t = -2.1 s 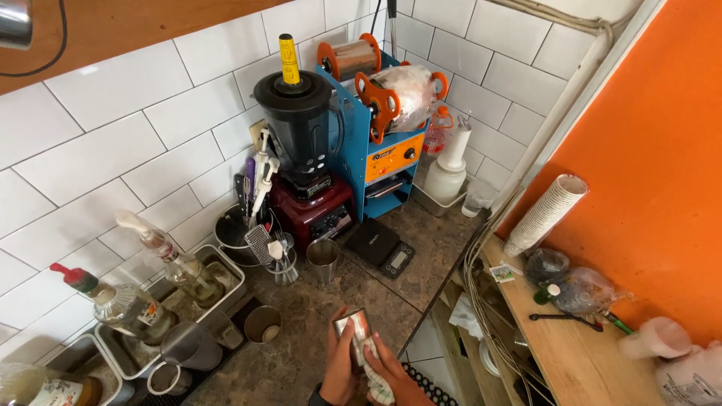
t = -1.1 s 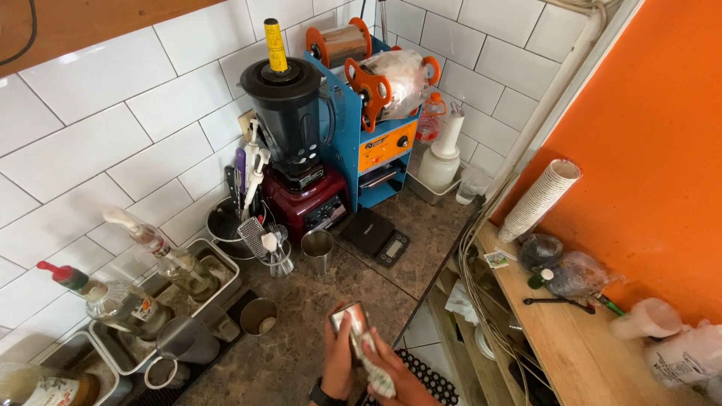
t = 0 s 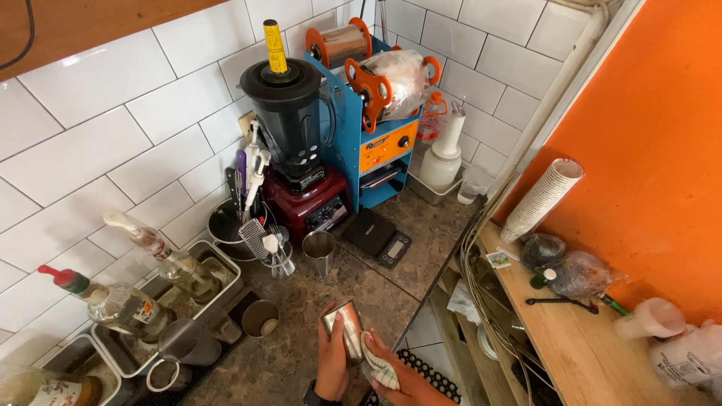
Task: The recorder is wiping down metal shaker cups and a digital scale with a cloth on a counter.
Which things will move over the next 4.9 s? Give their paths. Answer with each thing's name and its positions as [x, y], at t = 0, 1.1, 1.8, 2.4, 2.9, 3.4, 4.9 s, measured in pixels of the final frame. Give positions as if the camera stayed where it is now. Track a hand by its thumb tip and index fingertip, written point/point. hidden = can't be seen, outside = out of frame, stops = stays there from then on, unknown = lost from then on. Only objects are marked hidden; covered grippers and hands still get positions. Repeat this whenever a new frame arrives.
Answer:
small steel shaker cup: [345, 327] [378, 328] [362, 331] [361, 335] [352, 325] [378, 351] [386, 353]
checked cloth: [380, 365] [392, 366] [379, 355] [378, 364] [375, 379] [402, 354] [415, 344]
left hand: [340, 318]/[339, 303] [377, 330]/[360, 305] [365, 338]/[352, 322] [370, 345]/[350, 326] [369, 340]/[352, 315] [388, 376]/[361, 343] [398, 375]/[381, 340]
right hand: [374, 384]/[366, 335] [395, 358]/[397, 315] [377, 354]/[378, 327] [371, 364]/[377, 329] [379, 355]/[371, 344] [394, 348]/[391, 324] [394, 345]/[399, 323]

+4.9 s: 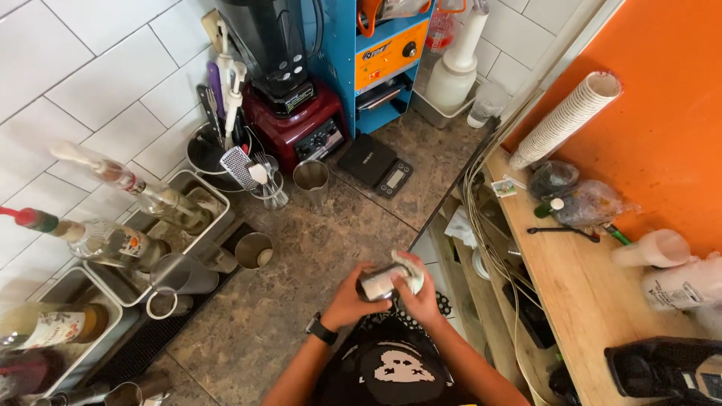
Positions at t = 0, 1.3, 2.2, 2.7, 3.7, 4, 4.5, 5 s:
small steel shaker cup: [381, 282] [366, 277] [387, 262] [400, 259] [392, 250] [394, 227] [384, 234] [391, 237]
checked cloth: [411, 274] [379, 267] [401, 245] [418, 240] [412, 237] [409, 216] [399, 228] [400, 219]
left hand: [392, 302]/[377, 269] [376, 297]/[364, 260] [399, 280]/[389, 258] [408, 280]/[398, 252] [403, 271]/[394, 254] [395, 250]/[383, 218] [388, 255]/[373, 225] [392, 258]/[375, 228]
right hand: [389, 275]/[395, 253] [361, 272]/[367, 246] [404, 252]/[385, 231] [411, 245]/[406, 227] [402, 245]/[400, 214] [402, 217]/[406, 206] [391, 221]/[389, 212] [392, 222]/[395, 210]

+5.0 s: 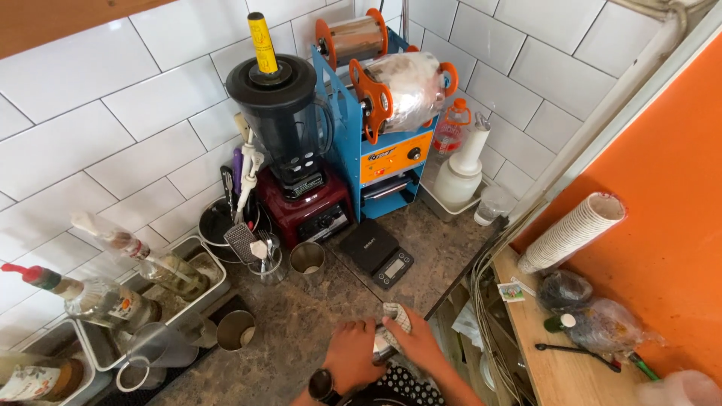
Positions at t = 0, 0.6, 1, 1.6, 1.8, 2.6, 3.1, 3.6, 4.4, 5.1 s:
small steel shaker cup: [384, 339] [386, 336] [393, 342] [384, 342] [387, 336] [388, 323] [390, 332] [384, 343] [393, 329] [396, 337]
checked cloth: [396, 320] [408, 317] [408, 317] [402, 324] [405, 318] [406, 331] [413, 320] [406, 331] [418, 322] [419, 320]
left hand: [381, 364]/[369, 327] [392, 359]/[377, 328] [392, 365]/[379, 330] [390, 363]/[373, 335] [393, 361]/[378, 344] [395, 338]/[377, 305] [401, 348]/[373, 302] [399, 359]/[377, 350] [403, 345]/[386, 338] [410, 357]/[393, 330]
right hand: [386, 323]/[393, 308] [396, 320]/[405, 307] [398, 319]/[396, 307] [389, 327]/[386, 312] [394, 325]/[385, 311] [423, 314]/[393, 317] [409, 322]/[400, 313] [392, 337]/[394, 308] [414, 322]/[408, 298] [417, 316]/[413, 305]

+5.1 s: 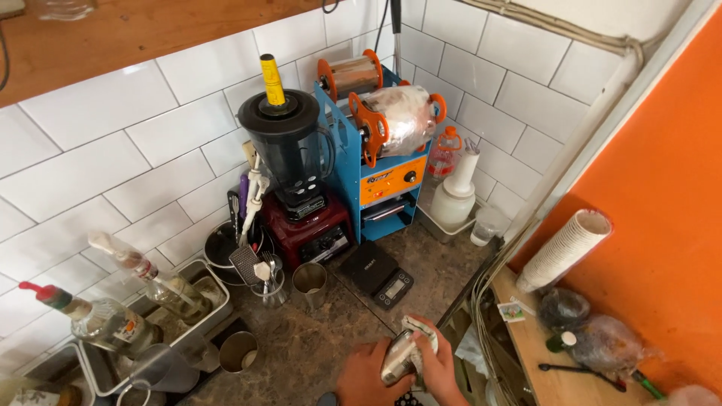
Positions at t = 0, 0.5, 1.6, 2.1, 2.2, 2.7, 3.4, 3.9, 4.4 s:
small steel shaker cup: [398, 356] [388, 338] [382, 342] [381, 346] [385, 346] [385, 354] [391, 350] [373, 355] [361, 329]
checked cloth: [421, 339] [412, 323] [423, 337] [420, 347] [429, 341] [410, 346] [421, 348] [404, 376] [388, 352]
left hand: [412, 376]/[395, 350] [389, 347]/[387, 347] [389, 352]/[381, 349] [388, 353]/[382, 347] [389, 354]/[381, 343] [393, 369]/[378, 331] [398, 375]/[383, 335] [389, 380]/[370, 325] [368, 332]/[357, 313]
right hand: [419, 335]/[414, 324] [397, 344]/[406, 312] [412, 341]/[405, 321] [408, 351]/[402, 327] [418, 344]/[412, 322] [398, 354]/[395, 321] [412, 348]/[407, 324] [397, 372]/[384, 361] [377, 363]/[376, 327]

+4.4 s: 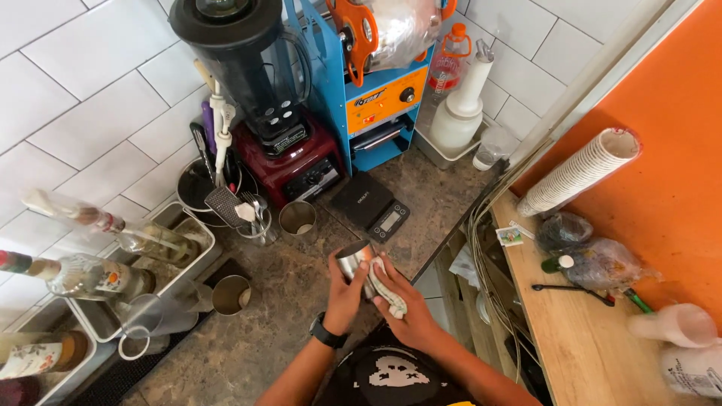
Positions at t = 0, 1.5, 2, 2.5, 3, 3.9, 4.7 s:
small steel shaker cup: [358, 265] [290, 255] [286, 249] [280, 252] stops
steel shaker cup: [231, 294] [231, 294] [231, 294] [231, 294] [231, 294] [231, 294] [346, 299]
checked cloth: [387, 289] [396, 296] [397, 294] [402, 292] [384, 295] [395, 287] [386, 299]
left hand: [365, 267]/[353, 248] [303, 261]/[274, 241] [302, 255]/[267, 237] [366, 301]/[351, 280] [375, 290]/[368, 286] [291, 258]/[272, 245] [349, 310]/[334, 282]
right hand: [375, 300]/[374, 265] [404, 265]/[397, 272] [408, 268]/[399, 272] [411, 284]/[404, 278] [395, 291]/[397, 272] [400, 280]/[399, 283] [408, 278]/[384, 283]

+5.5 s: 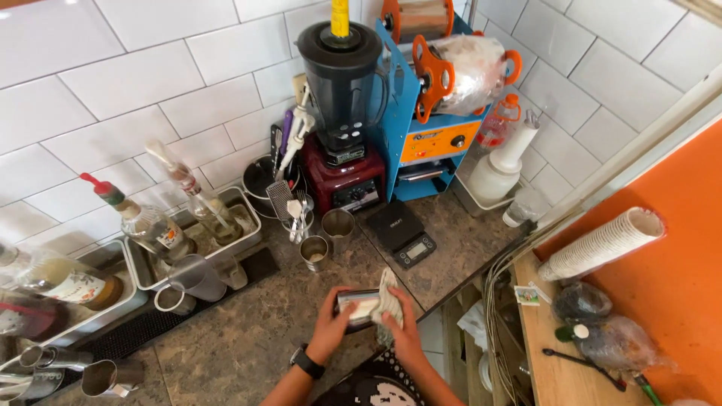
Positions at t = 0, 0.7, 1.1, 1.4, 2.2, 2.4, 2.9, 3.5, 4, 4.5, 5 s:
steel shaker cup: [359, 308] [350, 339] [335, 339] [336, 360] [335, 348] [314, 328] [312, 336] [296, 340] [304, 342] [308, 344] [313, 347]
checked cloth: [389, 302] [381, 322] [366, 331] [376, 335] [367, 337] [335, 359] [336, 357] [332, 352] [337, 353] [345, 350] [349, 352]
left hand: [357, 309]/[356, 292] [349, 331]/[349, 312] [324, 324]/[336, 316] [342, 369]/[344, 337] [332, 348]/[332, 328] [325, 341]/[316, 305] [316, 335]/[316, 307] [308, 329]/[309, 300] [310, 323]/[303, 299] [316, 325]/[313, 298] [321, 330]/[321, 302]
right hand: [387, 314]/[391, 290] [388, 326]/[380, 312] [350, 347]/[367, 315] [369, 345]/[378, 316] [353, 352]/[375, 313] [321, 373]/[348, 327] [328, 374]/[344, 331] [329, 366]/[338, 327] [333, 364]/[341, 325] [339, 364]/[349, 326] [340, 363]/[353, 326]

